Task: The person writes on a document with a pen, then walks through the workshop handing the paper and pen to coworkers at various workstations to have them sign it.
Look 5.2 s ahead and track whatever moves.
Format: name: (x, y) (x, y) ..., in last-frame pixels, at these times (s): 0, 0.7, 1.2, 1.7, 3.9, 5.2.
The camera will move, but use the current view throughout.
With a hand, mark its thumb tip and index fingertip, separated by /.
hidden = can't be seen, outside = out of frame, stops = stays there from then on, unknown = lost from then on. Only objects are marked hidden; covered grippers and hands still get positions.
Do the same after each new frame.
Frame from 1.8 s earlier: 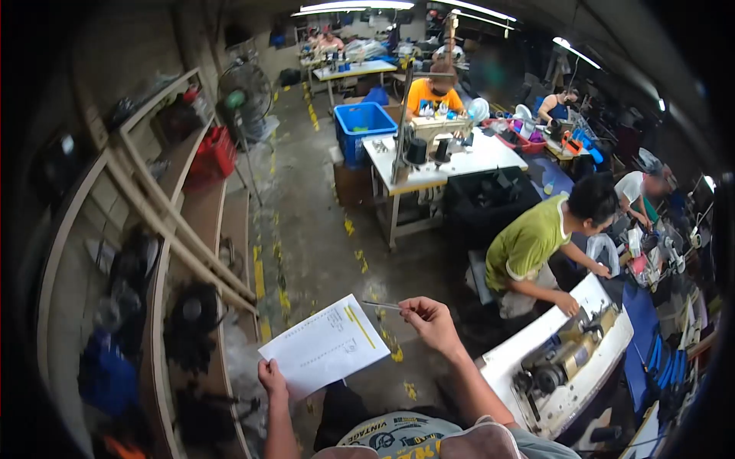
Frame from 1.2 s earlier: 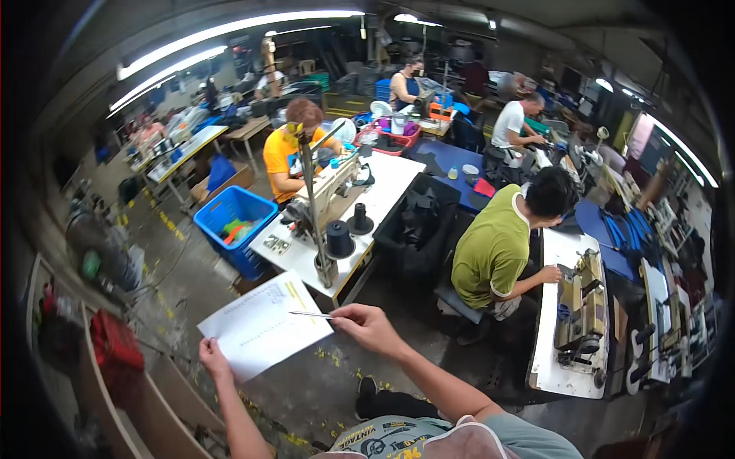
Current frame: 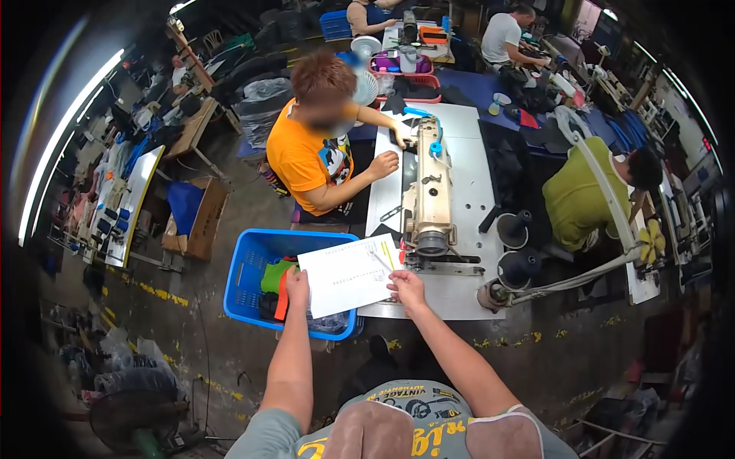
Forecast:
white paper form with yellow header: (349, 277) (358, 279) (364, 275) (384, 180) stops
clear ballpoint pen: (382, 263) hidden hidden hidden (384, 154) (384, 154)
left hand: (303, 271)/(296, 266) (330, 316)/(315, 302) (389, 315)/(387, 312) (388, 347)/(386, 347) (366, 329)/(365, 339) (367, 329)/(365, 340)
right hand: (393, 277)/(392, 272) (375, 246)/(375, 242) (384, 295)/(383, 294) (436, 349)/(447, 333) (478, 336)/(493, 319) (470, 339)/(491, 319)

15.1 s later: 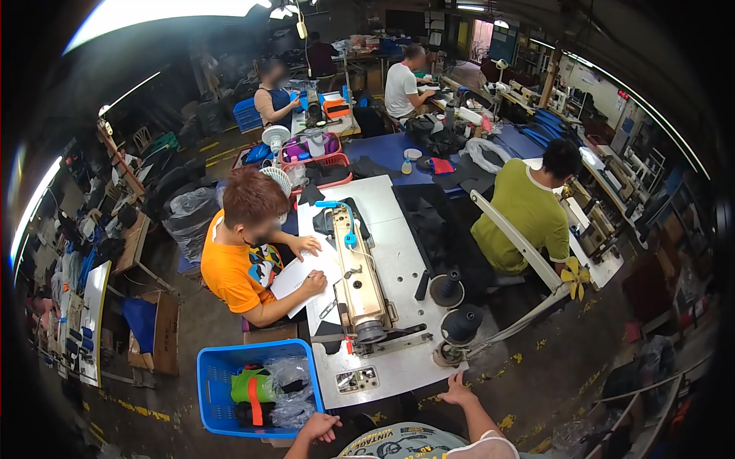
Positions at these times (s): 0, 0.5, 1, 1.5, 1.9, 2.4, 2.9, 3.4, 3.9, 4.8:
white paper form with yellow header: (305, 277) (305, 277) (305, 277) (305, 277) (305, 277) (298, 377) (263, 446) (136, 423) (113, 406) (124, 326)
left hand: (338, 418)/(340, 426) (337, 418)/(340, 426) (338, 418)/(340, 426) (337, 417)/(340, 426) (319, 394)/(320, 388) (297, 383)/(302, 380) (273, 436)/(275, 438) (162, 442)/(166, 444) (137, 433)/(141, 434) (135, 348)/(139, 350)
right hand: (438, 397)/(455, 374) (437, 399)/(455, 374) (438, 400)/(455, 374) (439, 399)/(455, 373) (426, 412)/(433, 395) (342, 385)/(336, 371) (257, 381)/(257, 371) (169, 368)/(167, 355) (259, 377)/(260, 374) (266, 376)/(273, 372)

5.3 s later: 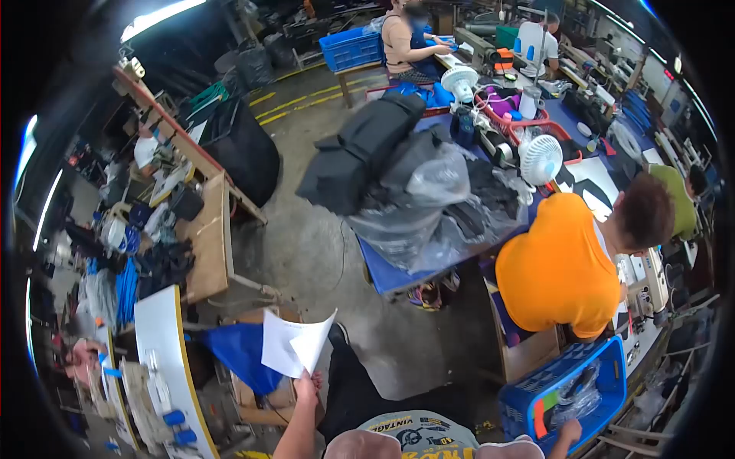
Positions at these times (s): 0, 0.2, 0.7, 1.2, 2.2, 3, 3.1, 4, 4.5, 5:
white paper form with yellow header: (295, 343) (274, 292) (245, 205) (256, 111) (375, 24) (385, 5) (385, 5) hidden hidden hidden
clear ballpoint pen: hidden hidden (240, 178) (273, 111) (403, 52) hidden hidden hidden hidden hidden
left hand: (305, 368)/(313, 370) (273, 310)/(281, 316) (246, 195)/(245, 195) (257, 112)/(257, 114) (298, 102)/(297, 106) (317, 74)/(316, 79) (313, 79)/(311, 84) (283, 72)/(283, 75) (287, 60)/(287, 63) (290, 51)/(289, 54)
right hand: (564, 425)/(565, 426) (521, 429)/(524, 431) (230, 172)/(229, 160) (277, 106)/(280, 106) (407, 55)/(409, 58) (422, 47)/(424, 50) (425, 47)/(426, 50) (334, 51)/(335, 52) (337, 24)/(337, 24) (340, 30)/(347, 27)

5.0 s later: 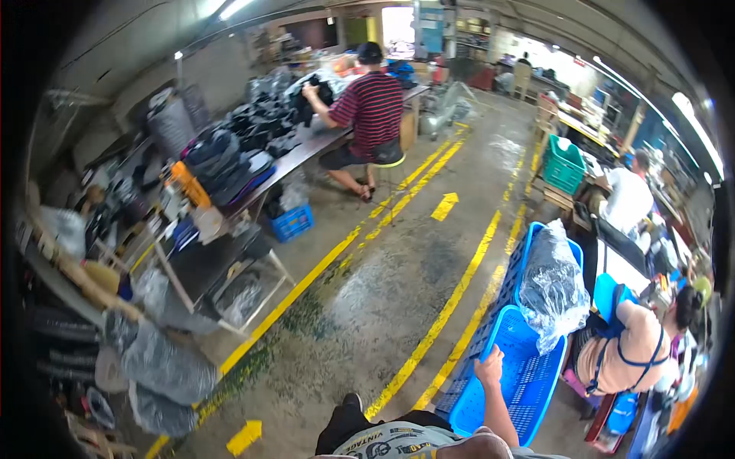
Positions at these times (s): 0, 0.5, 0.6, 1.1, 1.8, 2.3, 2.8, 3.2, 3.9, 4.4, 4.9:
left hand: (333, 452)/(331, 452) (366, 250)/(364, 250) (387, 234)/(385, 235) (355, 269)/(349, 273) (444, 129)/(443, 131) (487, 174)/(487, 177) (512, 173)/(509, 175) (543, 171)/(540, 169) (585, 131)/(594, 130) (593, 141)/(606, 156) (602, 167)/(614, 179)
right hand: (476, 361)/(497, 347) (233, 247)/(217, 217) (277, 240)/(260, 222) (460, 293)/(460, 296) (493, 221)/(492, 228) (522, 202)/(521, 205) (533, 224)/(531, 229) (549, 207)/(548, 213) (632, 120)/(639, 119) (589, 83)/(592, 76) (612, 98)/(611, 93)

